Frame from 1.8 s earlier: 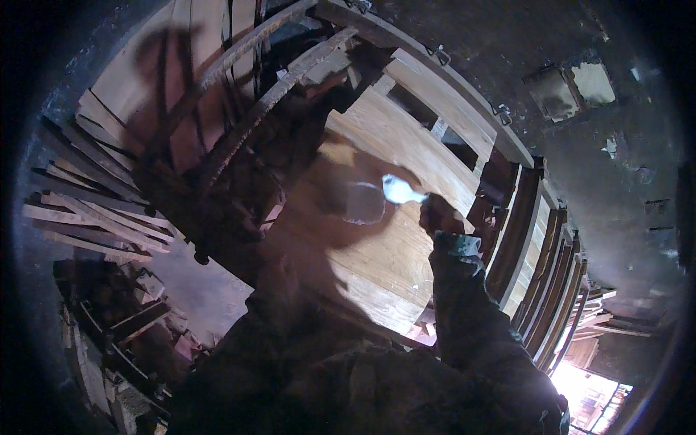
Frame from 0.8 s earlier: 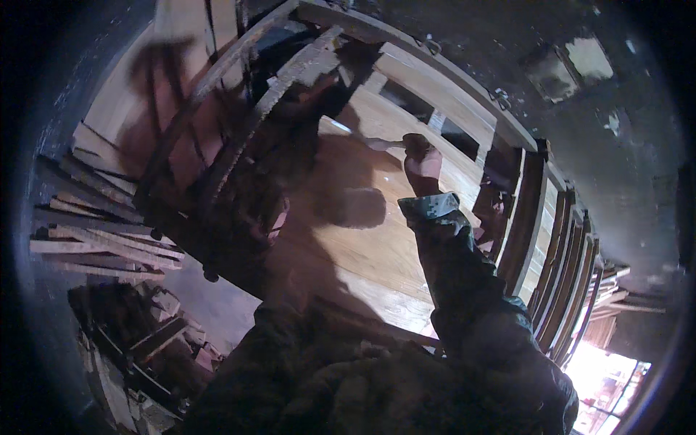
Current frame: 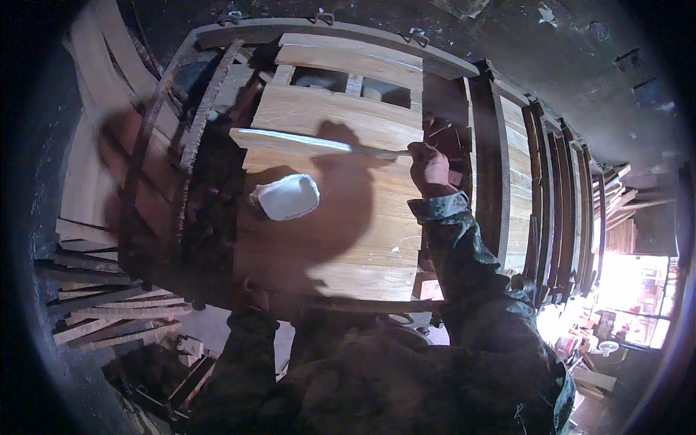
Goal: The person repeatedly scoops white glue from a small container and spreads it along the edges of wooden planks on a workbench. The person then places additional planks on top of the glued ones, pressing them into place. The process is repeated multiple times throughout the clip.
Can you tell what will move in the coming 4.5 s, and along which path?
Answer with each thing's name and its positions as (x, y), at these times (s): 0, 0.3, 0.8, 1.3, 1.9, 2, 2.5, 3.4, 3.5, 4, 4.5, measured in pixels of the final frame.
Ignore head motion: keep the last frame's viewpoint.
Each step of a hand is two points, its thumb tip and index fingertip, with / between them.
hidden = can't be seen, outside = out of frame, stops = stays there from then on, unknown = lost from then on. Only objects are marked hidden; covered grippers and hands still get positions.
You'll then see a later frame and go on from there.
glue spatula: (383, 153) (411, 164) (427, 163) (330, 134) (247, 117) (263, 125) (412, 165) (445, 169) (437, 165) (421, 164) (307, 139)
left hand: (258, 284)/(249, 277) (256, 286)/(248, 277) (253, 281)/(246, 279) (271, 287)/(260, 281) (280, 286)/(272, 279) (279, 287)/(269, 279) (257, 279)/(247, 272) stops
right hand: (412, 149)/(409, 145) (440, 162)/(438, 157) (453, 160)/(450, 155) (348, 128)/(350, 125) (266, 112)/(263, 111) (281, 114)/(282, 117) (437, 165)/(435, 167) (456, 178)/(459, 175) (450, 178)/(453, 170) (434, 170)/(436, 163) (325, 141)/(325, 135)

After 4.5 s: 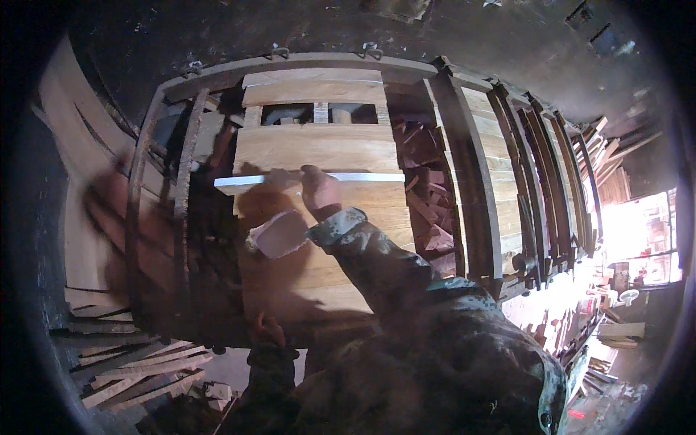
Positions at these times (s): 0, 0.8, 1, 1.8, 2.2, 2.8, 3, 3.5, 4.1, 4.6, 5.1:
glue spatula: (287, 176) (353, 172) (297, 173) (285, 224) (296, 234) stops
wooden plank with knots: (339, 179) (339, 179) (339, 179) (339, 179) (339, 179) (312, 173) (311, 132) (318, 114) (320, 114) (315, 112) (312, 114)
left hand: (266, 314)/(262, 312) (269, 318)/(265, 316) (274, 318)/(269, 316) (278, 324)/(273, 319) (243, 256)/(235, 243) (229, 203)/(220, 189) (231, 157)/(222, 144) (243, 133)/(233, 126) (242, 135)/(227, 124) (246, 134)/(231, 120) (251, 135)/(227, 121)
right hand: (304, 175)/(303, 169) (371, 175)/(370, 175) (320, 173)/(320, 169) (298, 229)/(295, 216) (381, 213)/(392, 199) (397, 188)/(399, 182) (394, 140)/(395, 141) (381, 119)/(387, 116) (378, 128)/(391, 125) (383, 127)/(384, 127) (383, 122)/(387, 125)

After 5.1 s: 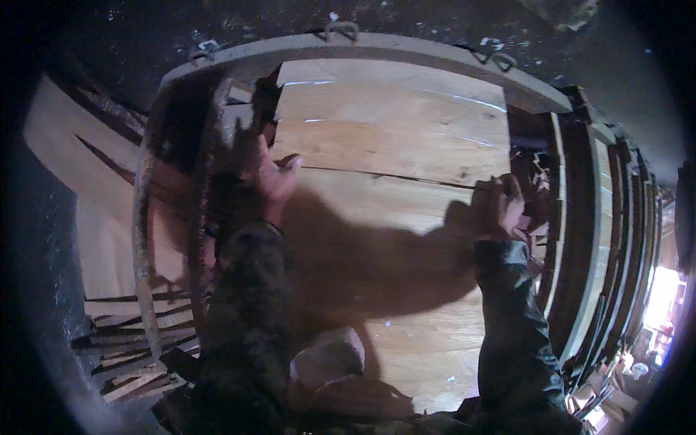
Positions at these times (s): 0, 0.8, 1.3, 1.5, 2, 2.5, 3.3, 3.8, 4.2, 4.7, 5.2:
glue spatula: (343, 376) (343, 376) (343, 376) (343, 376) (340, 375) (338, 366) (374, 365) (281, 319) (255, 310) (343, 342) (414, 346)
narrow wooden plank: (386, 189) (386, 220) (384, 268) (378, 242) stops
left hand: (292, 159)/(255, 137) (250, 212)/(230, 180) (267, 279)/(257, 257) (253, 289)/(239, 266) (292, 383)/(281, 372) (313, 391)/(308, 381) (319, 393)/(304, 380) (321, 398)/(309, 386) (321, 395)/(311, 385) (318, 393)/(309, 384) (315, 380)/(309, 370)
right hand: (495, 178)/(498, 182) (515, 247)/(525, 234) (496, 293)/(505, 278) (480, 312)/(493, 297) (359, 350)/(344, 345) (357, 337)/(354, 332) (415, 330)/(416, 331) (333, 282)/(334, 278) (292, 275)/(296, 268) (386, 303)/(386, 298) (452, 308)/(452, 304)

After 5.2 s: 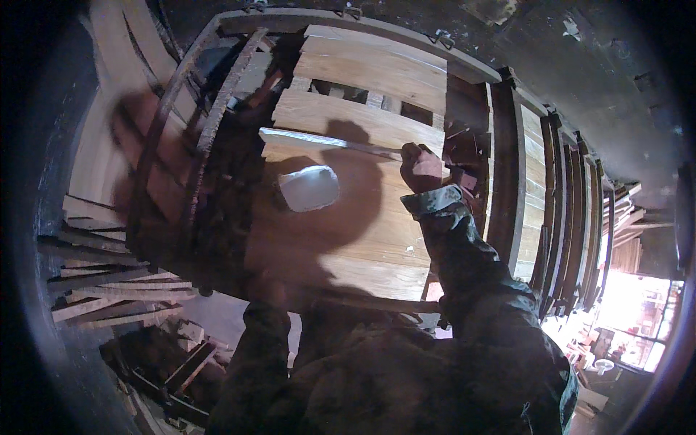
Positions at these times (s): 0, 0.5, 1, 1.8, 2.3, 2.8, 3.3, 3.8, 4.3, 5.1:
glue spatula: (381, 150) (417, 162) (442, 172) (413, 160) (315, 138) (267, 124) (365, 150) (443, 173) (402, 166) (359, 158)
left hand: (280, 277)/(275, 269) (259, 272)/(260, 262) (256, 273)/(255, 264) (268, 277)/(264, 271) (288, 285)/(278, 277) (285, 281)/(276, 273) (273, 278)/(266, 273) (264, 273)/(261, 267) (252, 269)/(258, 260) (270, 275)/(269, 271)
right hand: (405, 152)/(405, 152) (441, 172)/(439, 168) (456, 183)/(463, 175) (431, 170)/(426, 159) (328, 143)/(320, 133) (279, 128)/(268, 121) (384, 159)/(381, 153) (465, 187)/(466, 182) (429, 181)/(426, 173) (373, 170)/(374, 167)

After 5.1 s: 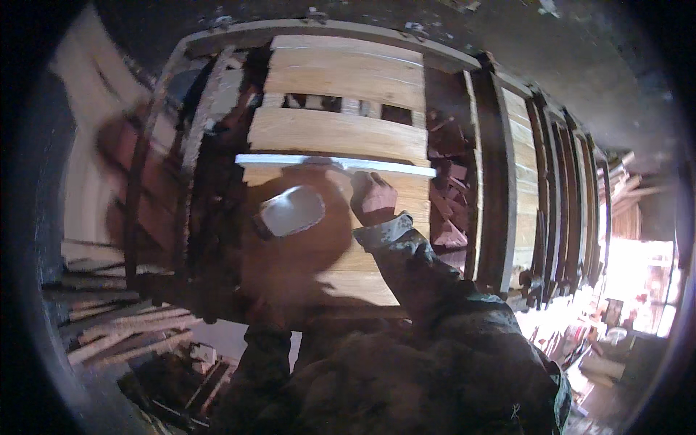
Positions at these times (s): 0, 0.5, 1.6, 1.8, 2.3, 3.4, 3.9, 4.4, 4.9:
glue spatula: (341, 169) (255, 148) (340, 200) (309, 218) (316, 221) stops
narrow wooden plank: (335, 164) (335, 164) (335, 164) (335, 164) (335, 164) (344, 107) (347, 111) (347, 109) (344, 106)
left hand: (270, 294)/(268, 290) (285, 297)/(282, 294) (269, 296)/(264, 287) (269, 294)/(264, 285) (237, 204)/(232, 195) (252, 113)/(251, 109) (256, 119)/(242, 107) (262, 117)/(247, 102) (255, 127)/(253, 116)
right hand: (355, 183)/(356, 179) (272, 145)/(271, 145) (366, 210)/(364, 204) (327, 219)/(323, 210) (427, 204)/(429, 194) (418, 131)/(422, 124) (419, 133)/(426, 127) (422, 132)/(425, 130) (422, 144)/(422, 143)

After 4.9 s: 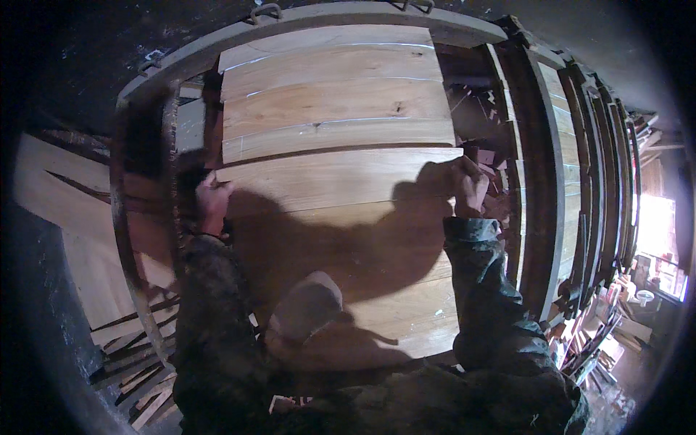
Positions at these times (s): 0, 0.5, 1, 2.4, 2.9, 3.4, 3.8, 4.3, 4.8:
small white glue container: (308, 307) (308, 307) (308, 307) (304, 302) (307, 344) (313, 349) stops
pale wooden plank: (338, 179) (339, 246) (347, 243) (348, 236) (342, 197) (337, 189) (341, 203) (339, 215) (350, 257)
left hand: (232, 183)/(226, 168) (231, 268)/(218, 244) (239, 261)/(233, 244) (267, 304)/(257, 289) (286, 344)/(268, 329) (281, 369)/(265, 354) (234, 289)/(224, 271) (226, 253)/(223, 242) (241, 288)/(232, 270)
right hand: (452, 168)/(451, 164) (482, 217)/(481, 213) (482, 238)/(477, 221) (400, 296)/(401, 277) (450, 204)/(460, 186) (459, 204)/(458, 195) (465, 205)/(465, 195) (461, 203)/(462, 192) (467, 260)/(470, 246)

